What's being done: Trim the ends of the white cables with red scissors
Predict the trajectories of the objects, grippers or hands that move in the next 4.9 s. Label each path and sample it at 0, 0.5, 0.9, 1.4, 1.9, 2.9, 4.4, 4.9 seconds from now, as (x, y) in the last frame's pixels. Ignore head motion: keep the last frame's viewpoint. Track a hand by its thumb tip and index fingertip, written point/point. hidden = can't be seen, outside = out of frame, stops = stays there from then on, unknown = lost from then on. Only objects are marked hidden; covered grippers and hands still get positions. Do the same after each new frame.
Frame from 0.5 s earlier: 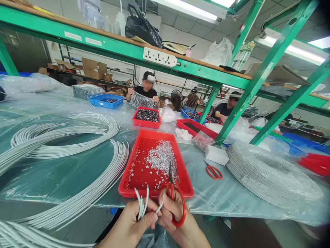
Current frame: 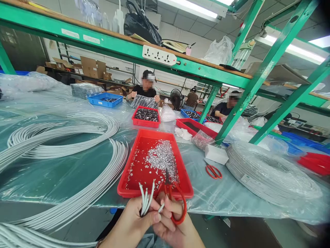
red-handled scissors: (170, 193) (194, 194) (176, 171) (177, 191) (176, 212) (173, 224) (195, 210) (169, 224)
bundle of white cables: (145, 207) (149, 214) (147, 205) (147, 212) (138, 207) (141, 211) (136, 210) (137, 210)
left hand: (166, 210)/(164, 218) (165, 215)/(162, 224) (152, 208)/(158, 210) (160, 212)/(165, 224) (154, 201)/(156, 207) (154, 208)/(154, 223) (149, 208)/(153, 215) (152, 206)/(150, 216)
right hand: (165, 197)/(167, 211) (179, 193)/(180, 201) (169, 171)/(176, 178) (163, 197)/(161, 191) (175, 228)/(166, 199) (181, 237)/(166, 213) (191, 209)/(186, 190) outside/(167, 221)

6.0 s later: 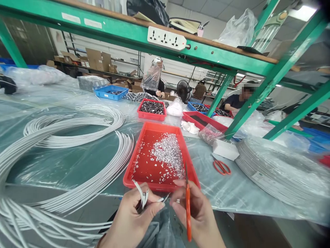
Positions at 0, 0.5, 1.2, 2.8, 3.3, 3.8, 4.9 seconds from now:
red-handled scissors: (188, 196) (185, 187) (174, 215) hidden hidden (180, 210) (181, 187)
left hand: (159, 199)/(156, 210) (164, 200)/(156, 209) (160, 200)/(157, 210) (161, 205)/(155, 210) (161, 210)/(156, 216) (160, 215)/(158, 230) (165, 219)/(158, 226)
right hand: (173, 202)/(174, 184) (174, 201)/(174, 175) outside/(172, 209) unknown

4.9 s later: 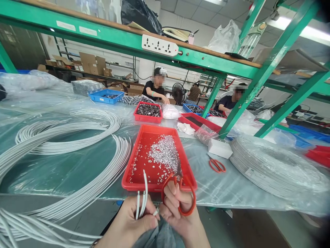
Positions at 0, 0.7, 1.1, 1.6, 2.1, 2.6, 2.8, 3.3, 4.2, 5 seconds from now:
red-handled scissors: (179, 186) (176, 200) (177, 206) (188, 168) (182, 179) (175, 213) (176, 214) (177, 219) (175, 197) (179, 201)
bundle of white cables: (142, 207) (143, 203) (145, 204) (146, 200) (140, 196) (142, 205) (142, 206) (144, 203) (151, 210) (150, 200)
left hand: (164, 215)/(158, 224) (163, 206)/(156, 217) (166, 208)/(160, 224) (157, 198)/(161, 204) (153, 189)/(152, 197) (158, 198)/(160, 208) (159, 201)/(159, 210) (157, 202)/(157, 215) (165, 217)/(159, 227) (160, 199)/(153, 212)
right hand: (175, 188)/(173, 200) (157, 207)/(160, 206) (155, 210)/(164, 213) (179, 167)/(178, 169) (177, 188)/(176, 166) (180, 246)/(170, 204) (183, 235)/(170, 208) (186, 230)/(171, 213) (167, 201)/(163, 216) (157, 209)/(163, 208)

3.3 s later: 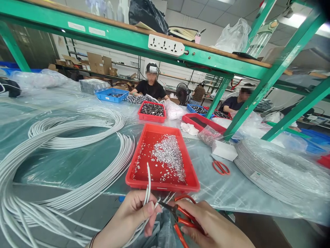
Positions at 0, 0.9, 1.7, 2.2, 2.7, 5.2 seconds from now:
red-handled scissors: (178, 217) (177, 195) (181, 199) (187, 196) (188, 166) hidden
bundle of white cables: (147, 200) (153, 206) (152, 198) (148, 206) (151, 202) (156, 193)
left hand: (159, 199)/(159, 212) (167, 214)/(160, 224) (162, 197)/(155, 210) (159, 214)/(151, 233) (164, 205)/(163, 223) (163, 193)/(157, 207)
right hand: (187, 228)/(173, 211) (169, 199)/(165, 214) (159, 206)/(165, 205) (169, 194)/(168, 201) (179, 165)/(184, 169) unknown

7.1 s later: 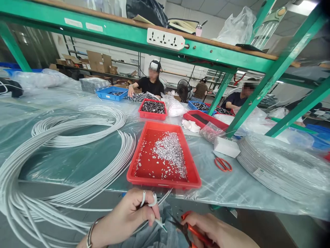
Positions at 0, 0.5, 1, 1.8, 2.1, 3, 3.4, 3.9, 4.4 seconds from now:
red-handled scissors: hidden hidden hidden (183, 201) (174, 210) (175, 213) (188, 215) (175, 187) (182, 190)
bundle of white cables: (150, 203) (146, 196) (152, 191) (148, 199) (146, 199) (152, 199) (150, 204) (153, 200) (154, 200)
left hand: (157, 207)/(157, 224) (157, 198)/(156, 212) (162, 191)/(159, 203) (163, 193)/(163, 202) (160, 196)/(163, 205) (163, 202)/(158, 207) (162, 205)/(162, 216) (164, 204)/(160, 211) (166, 201)/(160, 213)

